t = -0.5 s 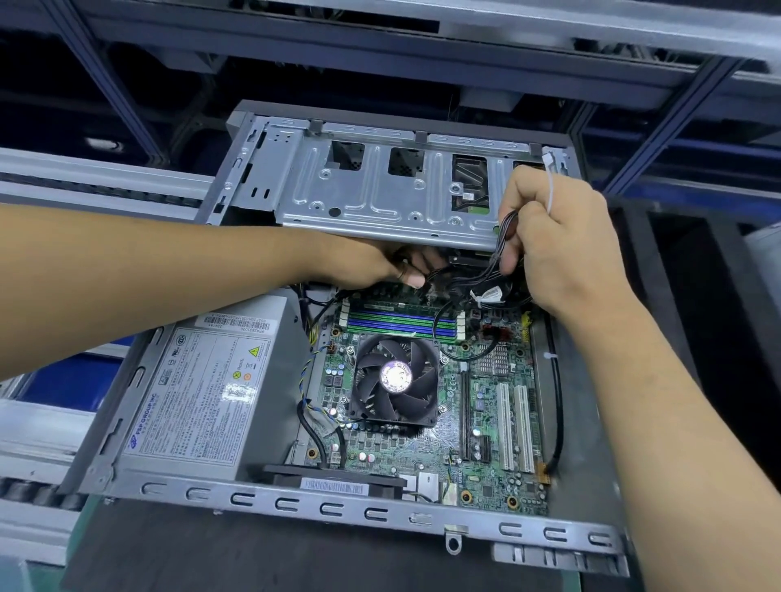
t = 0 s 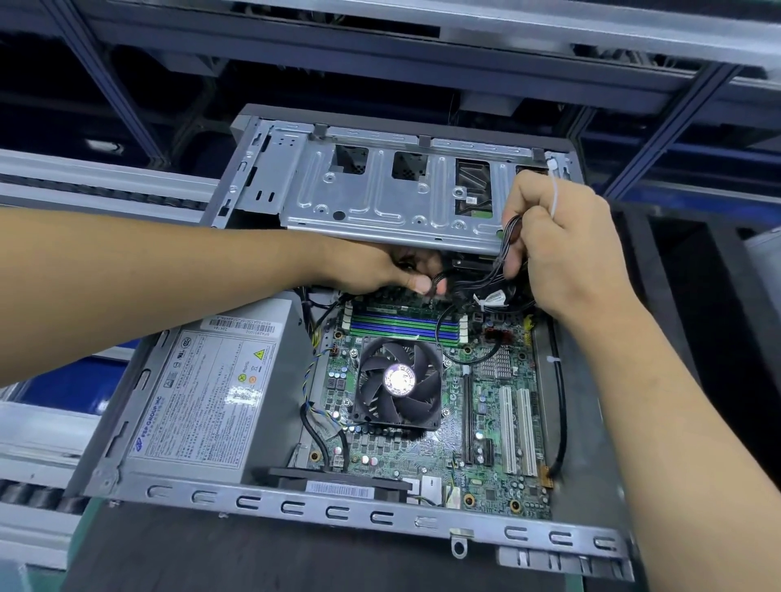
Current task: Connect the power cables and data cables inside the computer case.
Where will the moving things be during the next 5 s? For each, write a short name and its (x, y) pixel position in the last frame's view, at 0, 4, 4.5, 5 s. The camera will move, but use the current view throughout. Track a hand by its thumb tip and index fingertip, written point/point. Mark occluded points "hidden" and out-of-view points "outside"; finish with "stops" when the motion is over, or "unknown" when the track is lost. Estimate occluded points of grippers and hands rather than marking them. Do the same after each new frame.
black data cable: (434, 281) hidden hidden (408, 265)

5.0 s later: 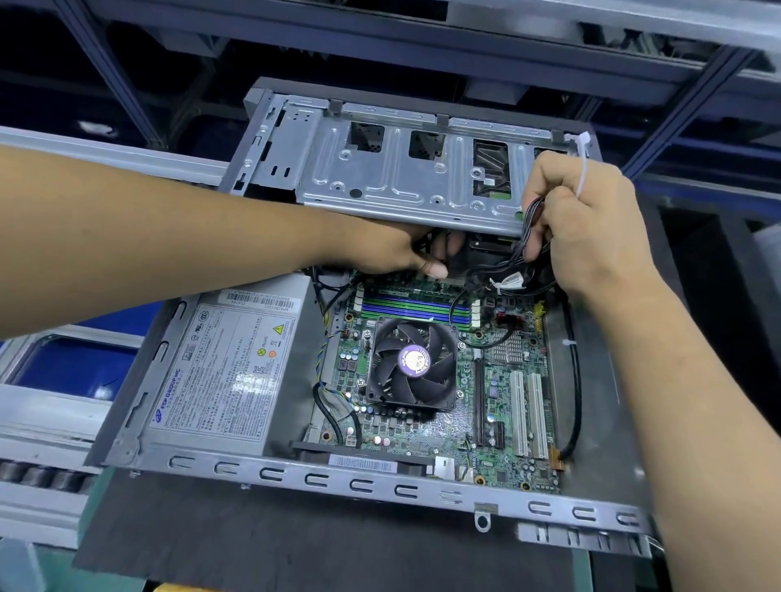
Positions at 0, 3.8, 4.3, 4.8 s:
white zip tie: (582, 166) (524, 190) (515, 195) (532, 217)
black power cable bundle: (522, 242) (510, 247) (508, 250) (506, 254)
right hand: (555, 211)/(525, 213) (539, 208)/(524, 218) (520, 208)/(537, 226) (534, 228)/(521, 210)

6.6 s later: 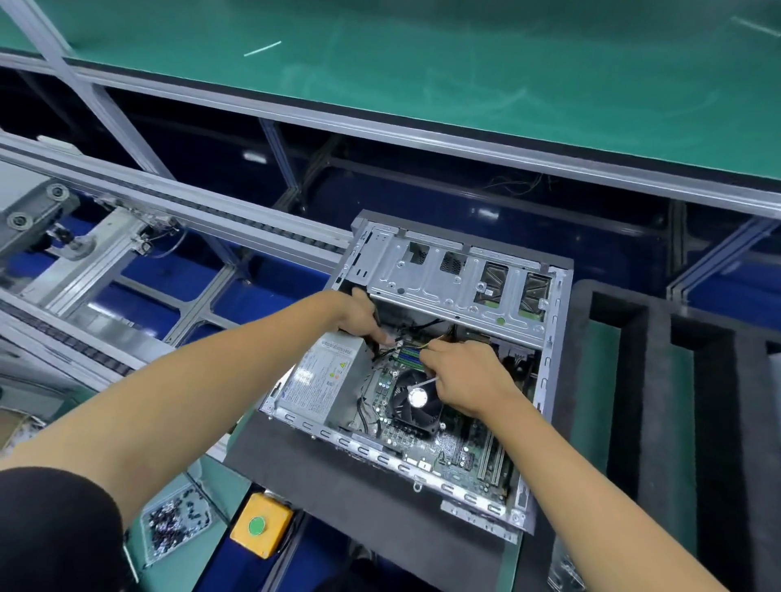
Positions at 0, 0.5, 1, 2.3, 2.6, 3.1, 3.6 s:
white zip tie: (422, 385) (431, 367) (435, 361) hidden (427, 379) (425, 390) (426, 393)
yellow and black power cable: (386, 349) (388, 346) (388, 346) (415, 337) (412, 356) (436, 347) (423, 343)
left hand: (394, 341)/(358, 297) (391, 324)/(377, 341) (412, 324)/(391, 333) (406, 344)/(371, 346) (401, 369)/(402, 355) (437, 339)/(426, 343) (408, 319)/(409, 316)
right hand: (446, 373)/(434, 375) (452, 370)/(443, 377) (454, 370)/(440, 373) (438, 376)/(424, 339) (442, 380)/(426, 357) (441, 392)/(425, 385) (437, 394)/(433, 402)

